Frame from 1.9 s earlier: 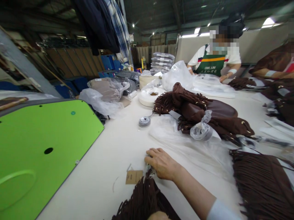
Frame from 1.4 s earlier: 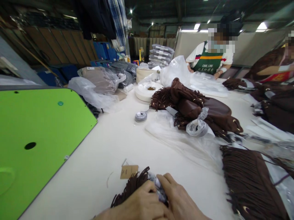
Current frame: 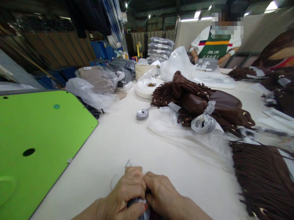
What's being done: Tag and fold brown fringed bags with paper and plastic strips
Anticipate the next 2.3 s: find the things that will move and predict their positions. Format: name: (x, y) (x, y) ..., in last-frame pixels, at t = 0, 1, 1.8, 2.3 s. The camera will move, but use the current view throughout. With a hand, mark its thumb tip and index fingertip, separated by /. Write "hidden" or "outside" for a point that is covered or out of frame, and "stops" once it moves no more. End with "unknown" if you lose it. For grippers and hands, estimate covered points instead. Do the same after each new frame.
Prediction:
brown fringed bag: (149, 213) (144, 211) outside outside
left hand: (145, 207)/(144, 210) outside/(136, 210) (149, 192)/(143, 190) outside
right hand: (150, 195)/(142, 191) (149, 195)/(146, 184) (173, 217)/(172, 218) (170, 210)/(171, 215)

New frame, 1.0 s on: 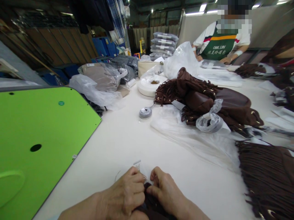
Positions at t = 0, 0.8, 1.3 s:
brown fringed bag: (149, 208) outside outside
left hand: outside/(141, 207) (154, 190)/(148, 188) outside
right hand: (153, 192)/(150, 182) (178, 215)/(176, 215) (175, 208)/(176, 213)

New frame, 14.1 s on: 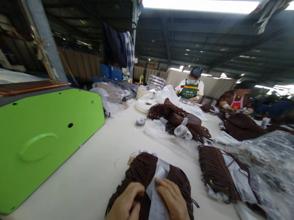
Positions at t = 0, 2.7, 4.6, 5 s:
brown fringed bag: (152, 186) (151, 191) (157, 177) (158, 179)
brown paper tag: (131, 161) hidden (139, 153) (138, 155)
left hand: (136, 205)/(147, 195) (150, 152)/(149, 147) (147, 185)/(145, 183) (143, 189)/(141, 181)
right hand: (162, 197)/(155, 191) (173, 167)/(167, 167) (155, 170)/(149, 173) (155, 169)/(149, 173)

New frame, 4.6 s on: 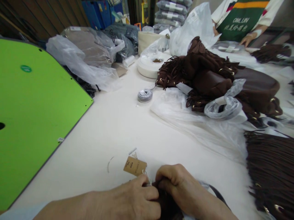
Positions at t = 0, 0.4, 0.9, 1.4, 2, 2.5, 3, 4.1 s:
brown fringed bag: (170, 208) (172, 210) (170, 208) (167, 215) outside outside outside outside
brown paper tag: (135, 166) (135, 167) (133, 165) (130, 164) (129, 167) (130, 169) stops
left hand: outside outside (161, 218)/(150, 199) (159, 202)/(153, 196) (158, 196)/(152, 191) (169, 189)/(163, 182) outside outside
right hand: (166, 185)/(156, 190) (166, 185)/(156, 190) (165, 181)/(159, 185) (163, 186)/(156, 187) outside/(159, 216) outside outside outside

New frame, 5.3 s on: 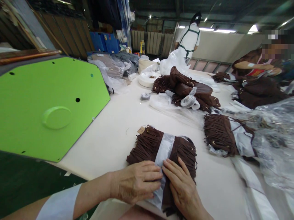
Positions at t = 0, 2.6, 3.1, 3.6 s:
brown fringed bag: (162, 164) (166, 158) (166, 161) (166, 157)
translucent white wrapping strip: (162, 162) (166, 150) stops
white folded paper sheet: hidden hidden (154, 205) (158, 193)
left hand: (154, 197)/(160, 187) (151, 180)/(169, 177) (149, 166)/(165, 173) (143, 165)/(168, 177)

